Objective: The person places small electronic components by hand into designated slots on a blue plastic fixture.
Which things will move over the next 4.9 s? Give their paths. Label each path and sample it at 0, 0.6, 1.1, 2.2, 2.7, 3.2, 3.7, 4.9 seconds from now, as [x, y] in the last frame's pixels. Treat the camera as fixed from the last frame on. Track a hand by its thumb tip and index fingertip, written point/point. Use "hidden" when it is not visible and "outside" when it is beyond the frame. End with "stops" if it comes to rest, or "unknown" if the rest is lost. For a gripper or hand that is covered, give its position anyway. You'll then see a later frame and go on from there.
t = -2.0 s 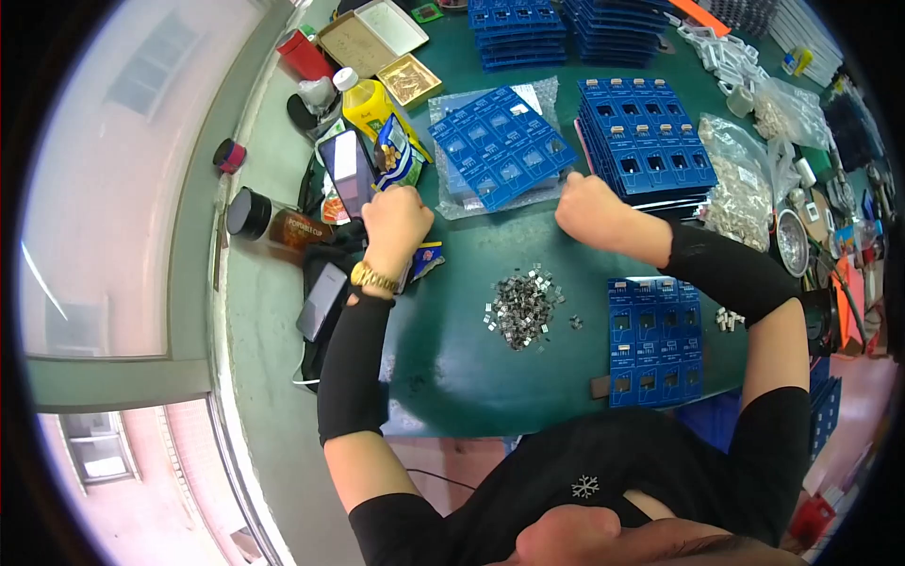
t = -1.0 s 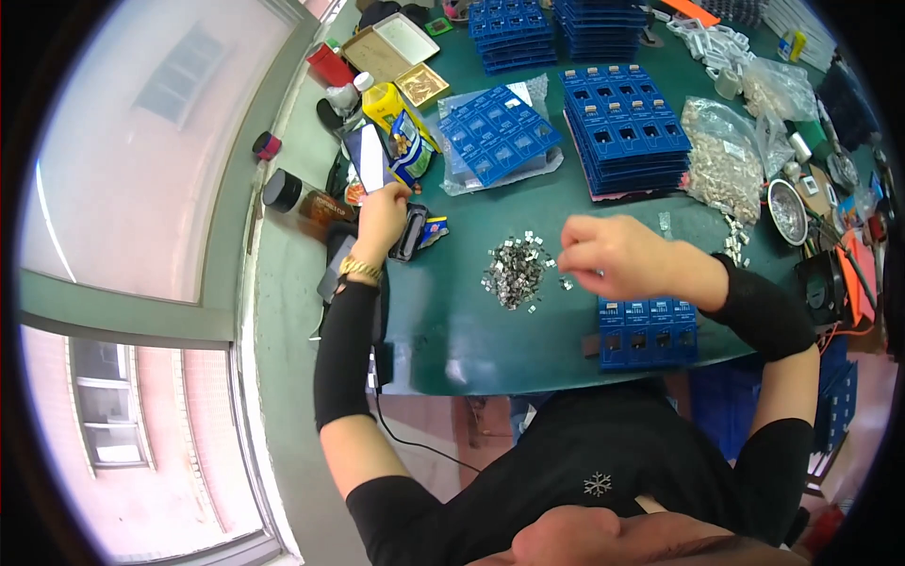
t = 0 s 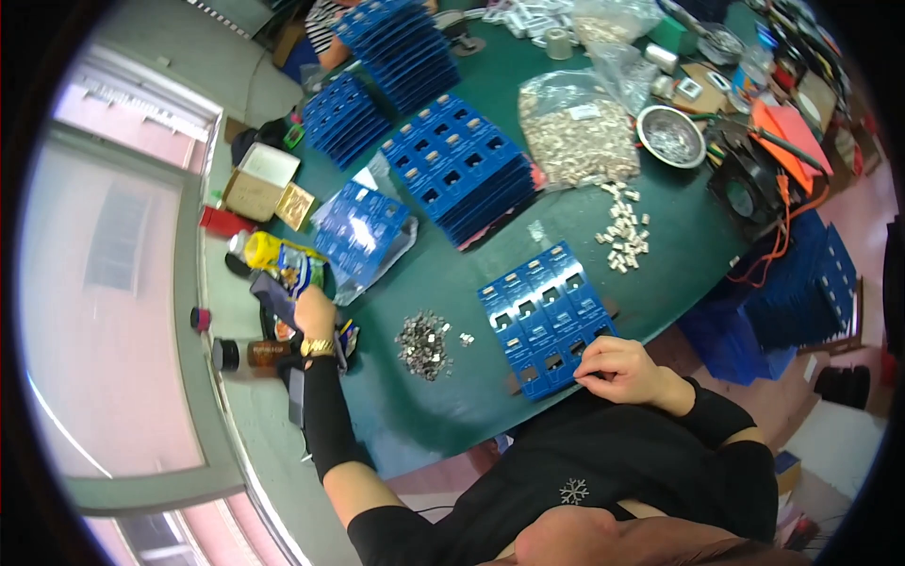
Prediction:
left hand: [322, 300]/[318, 298] [647, 558]/[666, 547] [493, 463]/[496, 454] [551, 415]/[559, 414] [521, 378]/[529, 381] [527, 377]/[535, 378] [544, 346]/[549, 346] unknown
right hand: [583, 379]/[580, 373] [714, 530]/[725, 533] [670, 393]/[665, 378] [650, 389]/[644, 394] [631, 386]/[623, 391] [614, 361]/[607, 369] [646, 381]/[637, 388] unknown

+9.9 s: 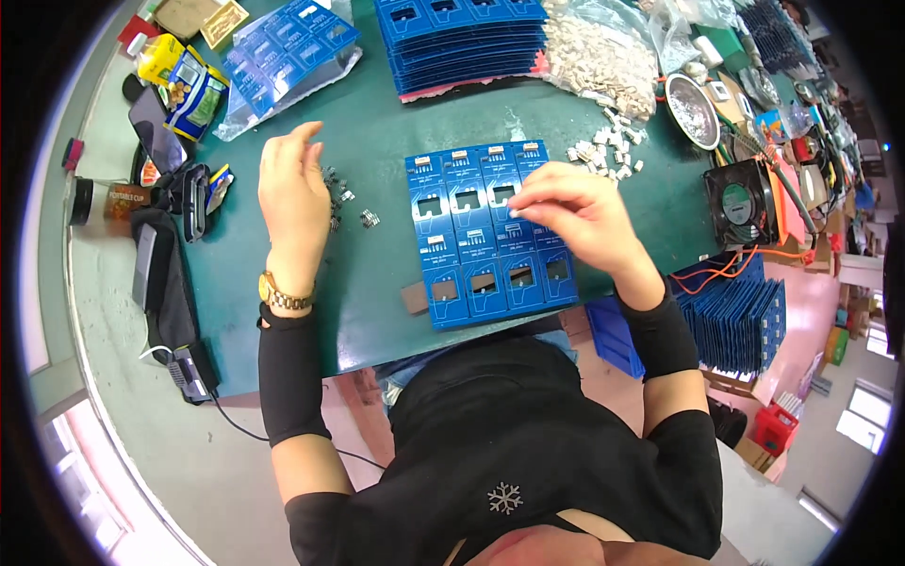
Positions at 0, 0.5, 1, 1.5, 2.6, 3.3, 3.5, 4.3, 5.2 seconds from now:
small white connector: [513, 214] [478, 233] [495, 236] [498, 221] [472, 234] stops
small silver metal component: hidden [419, 217] [424, 235] [426, 244] [421, 247] [419, 249] [419, 249] hidden hidden
left hand: [315, 147]/[314, 131] [409, 223]/[404, 216] [416, 238]/[412, 234] [415, 249]/[413, 246] [415, 249]/[412, 247] [412, 252]/[410, 250] [413, 253]/[410, 251] [350, 196]/[344, 189] [378, 224]/[366, 216]
right hand: [527, 213]/[516, 205] [485, 234]/[472, 224] [504, 228]/[501, 217] [508, 219]/[502, 213] [481, 227]/[475, 220] stops

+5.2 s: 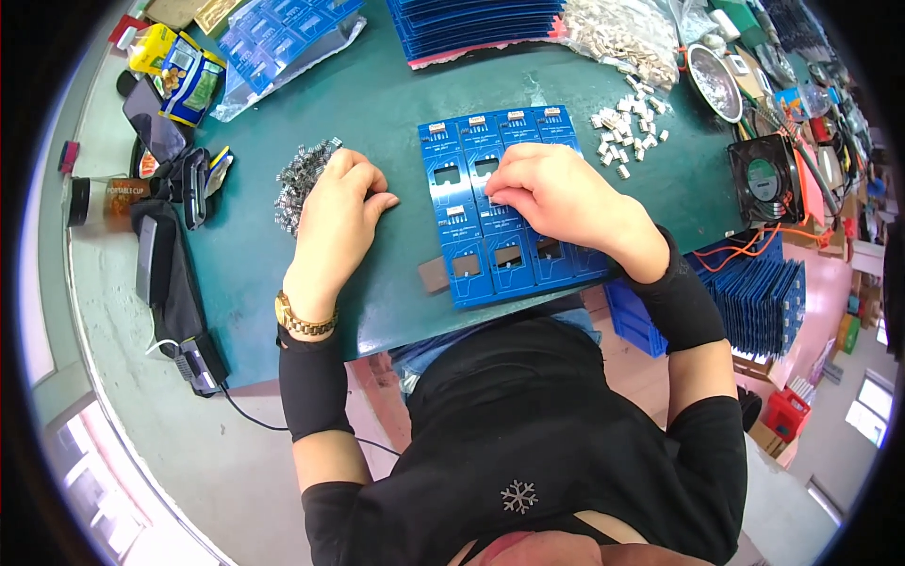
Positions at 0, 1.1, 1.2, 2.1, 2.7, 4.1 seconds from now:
small white connector: [491, 201] [493, 202] [493, 202] [493, 207] hidden [498, 184]
small silver metal component: hidden [391, 163] [394, 163] [400, 170] [395, 169] [477, 184]
left hand: [390, 198]/[376, 190] [386, 169]/[385, 160] [386, 165]/[386, 160] [393, 175]/[386, 169] [390, 174]/[381, 172] [471, 190]/[465, 185]

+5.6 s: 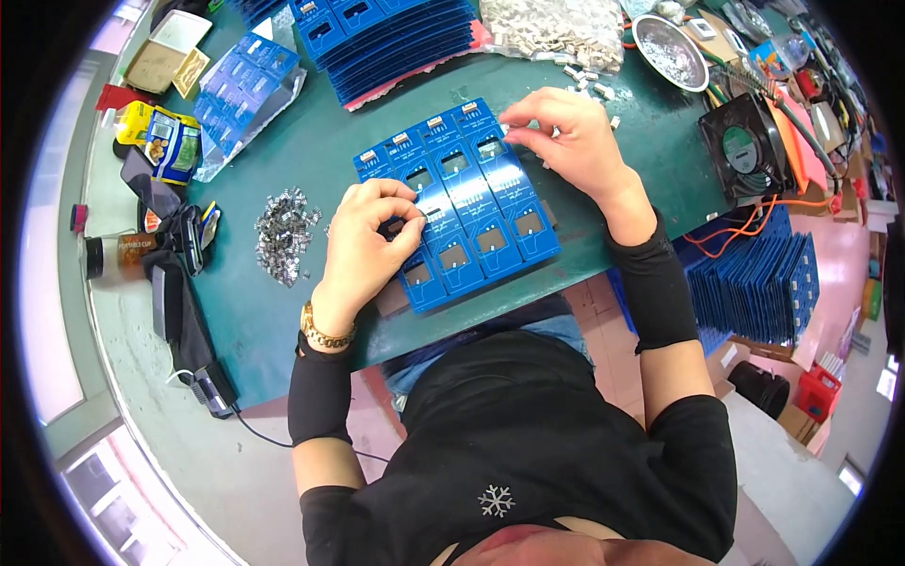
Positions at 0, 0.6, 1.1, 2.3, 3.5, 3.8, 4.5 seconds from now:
small white connector: [505, 129] [466, 175] [467, 188] [463, 192] [467, 193] stops
small silver metal component: hidden hidden hidden hidden [355, 204] [447, 200] [451, 201]
left hand: [416, 224]/[414, 219] [415, 233]/[418, 221] [329, 233]/[323, 228] [302, 219]/[303, 215] [346, 210]/[344, 205] [435, 202]/[434, 197] [445, 206]/[443, 202]
right hand: [513, 137]/[508, 123] [481, 179]/[472, 167] [481, 186]/[471, 182] [486, 186]/[470, 187] [472, 192]/[455, 180] [540, 96]/[538, 75] [495, 95]/[495, 77]

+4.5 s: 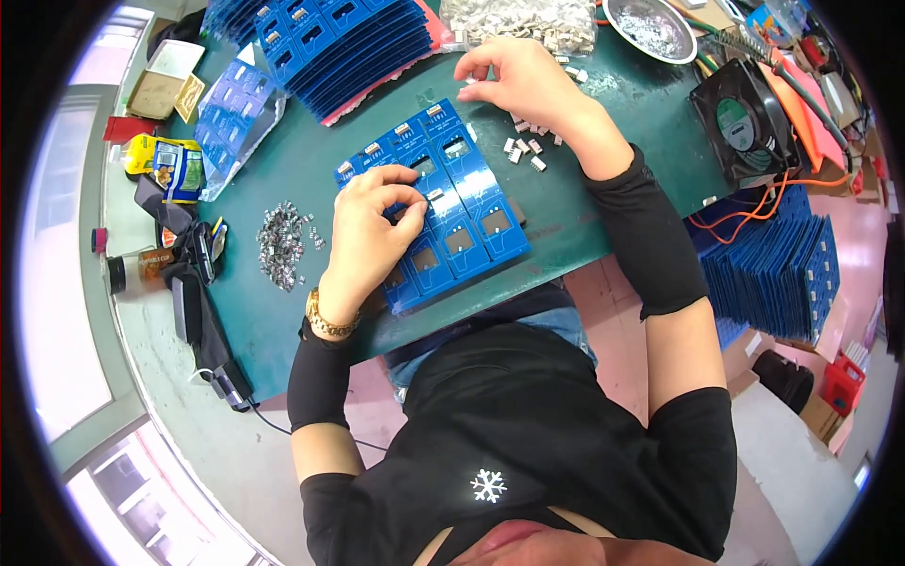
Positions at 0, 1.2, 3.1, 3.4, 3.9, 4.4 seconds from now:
small silver metal component: hidden hidden [294, 203] [314, 196] [452, 179] [458, 187]
left hand: [420, 209]/[418, 205] [287, 217]/[285, 210] [294, 209]/[291, 203] [304, 203]/[302, 197] [440, 185]/[438, 175] [450, 192]/[450, 189]
right hand: [463, 93]/[462, 75] [483, 90]/[480, 82] [477, 167]/[472, 163] [478, 174]/[474, 174] [475, 177]/[474, 175] [476, 137]/[468, 128]

